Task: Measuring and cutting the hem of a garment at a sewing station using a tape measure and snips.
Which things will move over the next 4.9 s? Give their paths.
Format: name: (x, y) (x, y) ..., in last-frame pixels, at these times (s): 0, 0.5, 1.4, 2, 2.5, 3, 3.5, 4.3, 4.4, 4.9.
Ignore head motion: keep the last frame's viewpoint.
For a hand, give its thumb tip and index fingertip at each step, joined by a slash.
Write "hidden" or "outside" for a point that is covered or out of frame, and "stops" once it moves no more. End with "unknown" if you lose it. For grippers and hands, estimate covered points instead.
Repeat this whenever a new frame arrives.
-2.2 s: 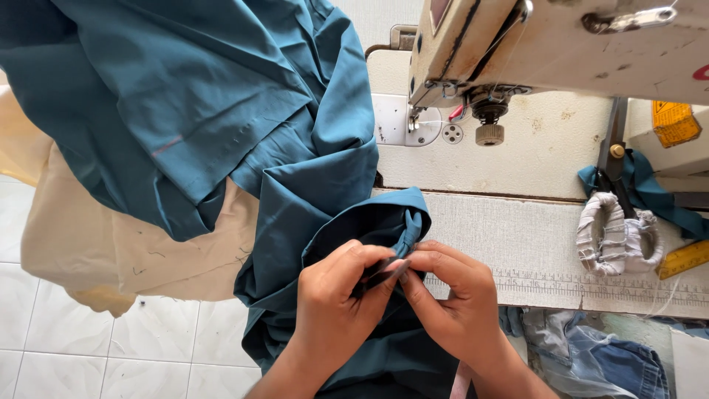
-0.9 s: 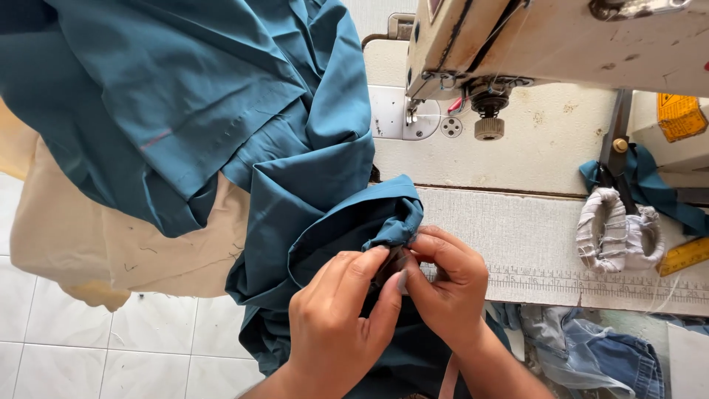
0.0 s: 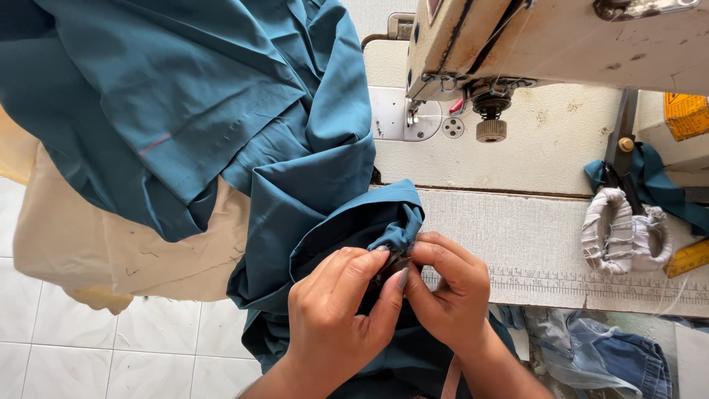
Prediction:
black thread snips: (390, 267) (390, 264) (380, 245) (381, 265) (388, 267) (390, 259) (375, 250) (388, 263) (400, 278) (390, 272)
left hand: (397, 269)/(387, 257) (408, 258)/(395, 261) (393, 235)/(391, 235) (390, 269)/(382, 240) (395, 268)/(391, 252) (397, 251)/(394, 250) (396, 239)/(386, 248) (396, 271)/(389, 236) (404, 284)/(402, 259) (398, 273)/(391, 259)
right hand: (408, 260)/(404, 260) (412, 258)/(410, 266) (411, 252)/(408, 255) (413, 244)/(407, 248) (416, 252)/(411, 250) (412, 253)/(404, 255) (411, 258)/(401, 258) (414, 249)/(410, 246) stops

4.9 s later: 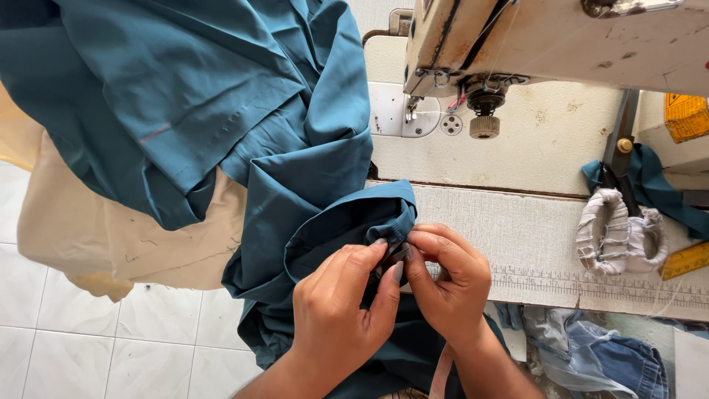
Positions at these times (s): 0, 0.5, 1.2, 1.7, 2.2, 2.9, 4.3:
black thread snips: (384, 264) (387, 257) (367, 242) (359, 238) (353, 262) (301, 249) (318, 192)
left hand: (392, 265)/(386, 251) (395, 258)/(385, 248) (395, 243)/(380, 226) (378, 231)/(373, 235) (385, 248)/(360, 213) (338, 239)/(335, 264) (327, 185)/(325, 184)
right hand: (411, 247)/(409, 242) (411, 247)/(406, 243) (400, 254)/(396, 252) (419, 244)/(410, 237) (477, 238)/(471, 228) (499, 260)/(523, 252) (404, 244)/(394, 239)

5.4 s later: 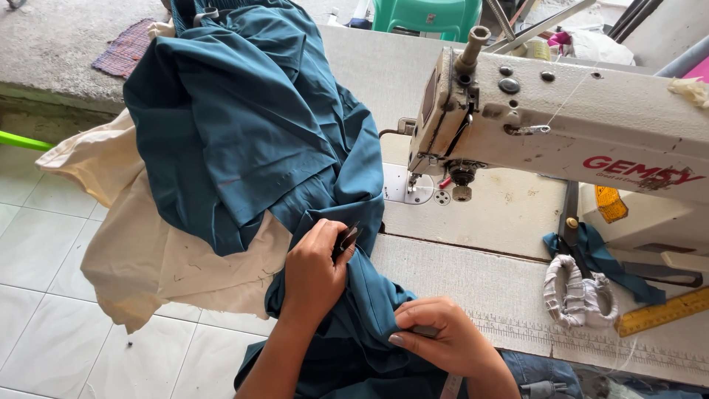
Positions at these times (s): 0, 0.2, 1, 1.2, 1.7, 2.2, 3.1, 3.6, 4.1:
teal trousers: (301, 197) (301, 196) (318, 203) (317, 206) stops
black thread snips: (345, 241) (346, 241) (393, 275) (391, 297) (398, 301) (400, 300) (400, 302) (399, 306) (394, 305)
left hand: (349, 241)/(346, 234) (350, 241)/(346, 235) (387, 270)/(390, 262) (393, 295)/(388, 295) (398, 298)/(392, 295) (398, 298)/(393, 292) (399, 299)/(394, 295) (402, 307)/(393, 283) (399, 308)/(385, 284)
right hand: (387, 336)/(397, 341) (390, 335)/(395, 339) (445, 283)/(428, 283) (446, 286)/(426, 282) (424, 312)/(423, 290) (418, 312)/(415, 297) (418, 305)/(417, 296) (420, 317)/(415, 300) (419, 316)/(412, 305)

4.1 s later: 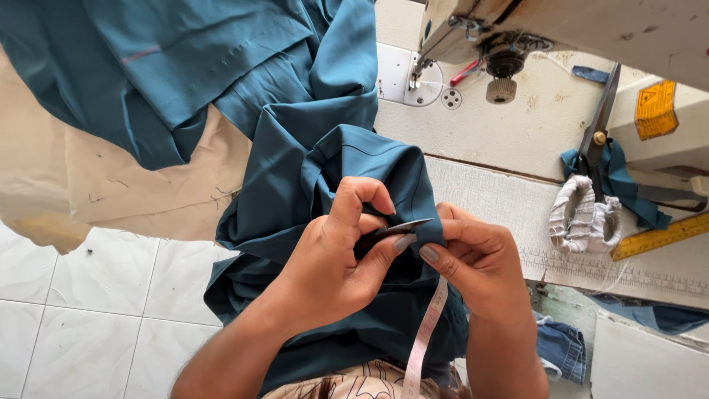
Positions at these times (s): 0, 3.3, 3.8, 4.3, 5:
teal trousers: (280, 96) (296, 71) (292, 74) (308, 73) (307, 74)
black thread snips: (388, 232) (286, 127) stops
right hand: (422, 249)/(414, 235) (439, 200)/(436, 183) (443, 203)/(440, 181) (443, 201)/(450, 175) (484, 208)/(489, 224)

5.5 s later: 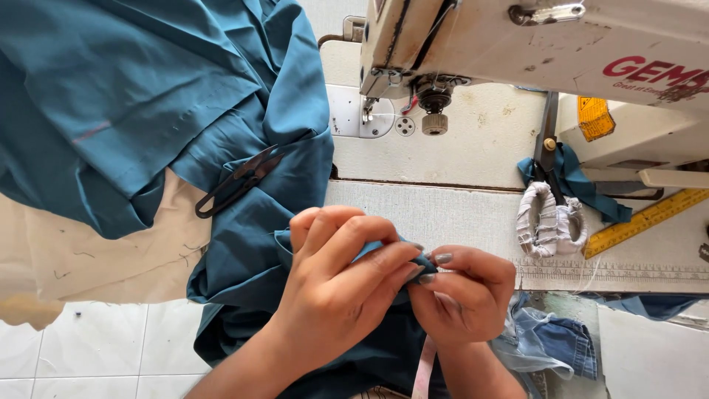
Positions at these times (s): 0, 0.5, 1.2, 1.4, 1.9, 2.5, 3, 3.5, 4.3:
left hand: (411, 260)/(414, 251) (375, 247)/(377, 250) (363, 249)/(343, 200) (353, 263)/(356, 250) (367, 250)/(354, 235) (373, 254)/(369, 257) (354, 250)/(353, 253) (363, 272)/(365, 268) (368, 301)/(384, 298)
right hand: (415, 268)/(433, 280) (410, 261)/(421, 274) (423, 238)/(426, 234) (415, 252)/(408, 243) (415, 249)/(404, 239) (388, 266)/(407, 249) (420, 250)/(406, 229) (396, 263)/(393, 257) (390, 258)/(380, 265)

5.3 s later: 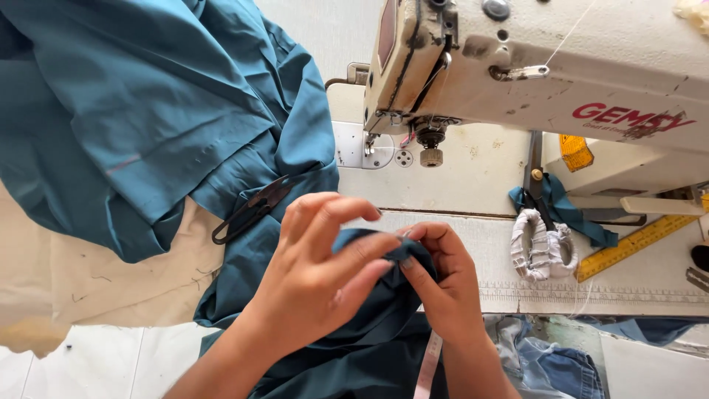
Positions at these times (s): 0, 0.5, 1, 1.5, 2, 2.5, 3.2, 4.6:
left hand: (384, 250)/(390, 232) (377, 254)/(381, 254) (383, 262)/(379, 258) (375, 266)/(362, 208) (380, 294)/(385, 276) (368, 271)/(364, 268) (379, 288)/(385, 295) (398, 255)/(372, 263)
right hand: (406, 255)/(410, 241) (393, 268)/(401, 249) (384, 275)/(401, 231) (401, 262)/(402, 237) (431, 307)/(388, 326) (412, 283)/(378, 271) (397, 282)/(401, 314) (430, 255)/(425, 289)

